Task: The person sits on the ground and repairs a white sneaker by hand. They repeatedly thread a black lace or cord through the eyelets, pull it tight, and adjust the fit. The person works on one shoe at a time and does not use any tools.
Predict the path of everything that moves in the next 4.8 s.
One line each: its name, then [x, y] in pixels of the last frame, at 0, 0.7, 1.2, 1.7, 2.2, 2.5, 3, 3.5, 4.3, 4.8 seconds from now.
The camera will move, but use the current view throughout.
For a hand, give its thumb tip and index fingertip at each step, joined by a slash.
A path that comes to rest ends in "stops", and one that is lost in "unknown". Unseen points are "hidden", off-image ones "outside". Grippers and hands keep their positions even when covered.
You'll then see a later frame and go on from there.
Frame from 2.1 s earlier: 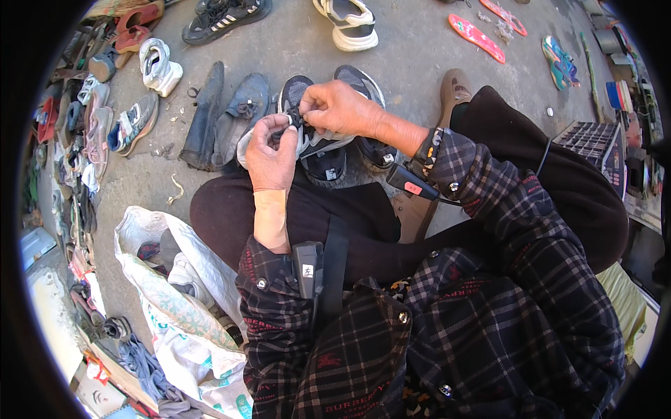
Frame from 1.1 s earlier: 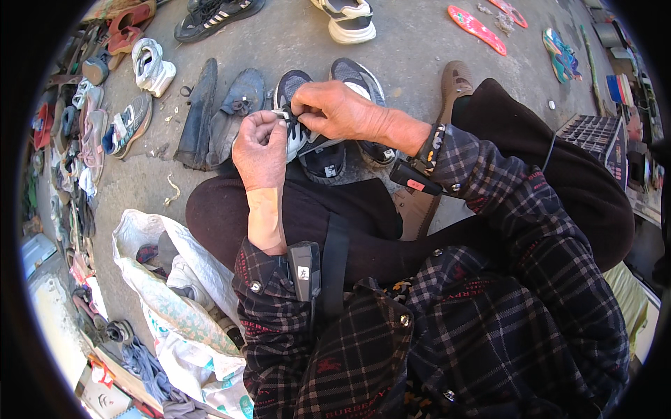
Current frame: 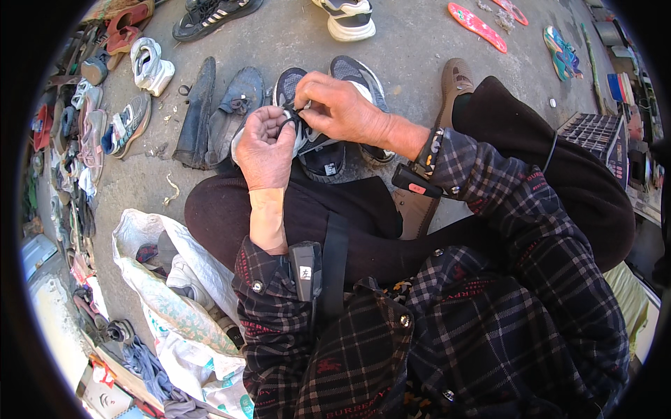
white and gray sneaker: [299, 132] [300, 124] [299, 125] [300, 123] [305, 123] stops
left hand: [290, 123]/[279, 110] [289, 124]/[278, 112] [285, 124]/[275, 112] [286, 118]/[272, 109] [279, 117]/[275, 113] [286, 108]/[284, 100] [290, 106]/[288, 104] [288, 110]/[285, 106] [281, 104]/[280, 102] [288, 105]/[285, 102]

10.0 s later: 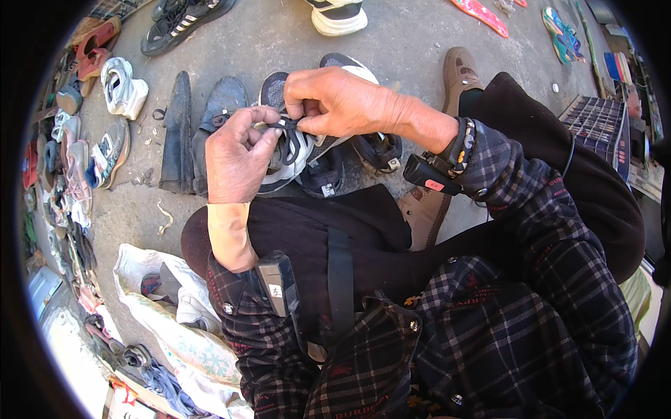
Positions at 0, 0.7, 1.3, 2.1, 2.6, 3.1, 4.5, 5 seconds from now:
black shoelace: [286, 126] [290, 128] [289, 134] [291, 132] [287, 130] [283, 122] [314, 123] [317, 126]
left hand: [272, 133]/[272, 118] [284, 144]/[279, 131] [282, 146]/[277, 139] [288, 144]/[282, 134] [278, 141]/[277, 130] [276, 124]/[273, 109] [297, 144]/[288, 121] [303, 146]/[308, 119]
right hand: [303, 122]/[300, 111] [310, 125]/[304, 118] [307, 131]/[302, 123] [304, 126]/[298, 119] [300, 135]/[294, 121] [292, 132]/[288, 118] [317, 75]/[340, 102] [320, 72]/[342, 100]

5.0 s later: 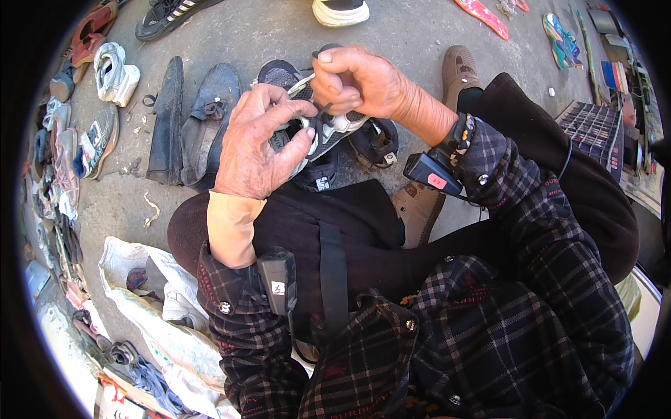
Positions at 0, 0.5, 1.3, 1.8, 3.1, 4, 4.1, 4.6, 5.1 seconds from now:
black shoelace: [316, 115] [317, 125] [313, 122] [293, 107] [298, 118] stops
left hand: [299, 136]/[306, 108] [293, 132]/[295, 117] [293, 132]/[292, 119] [282, 116]/[278, 104] [283, 128]/[281, 112] [281, 125]/[280, 113] [281, 127]/[280, 115] [299, 133]/[286, 117] [285, 131]/[285, 117]
right hand: [322, 60]/[343, 90] [321, 64]/[344, 94] [315, 73]/[343, 102] [308, 91]/[342, 108] [298, 74]/[290, 86] [305, 65]/[294, 78] stops

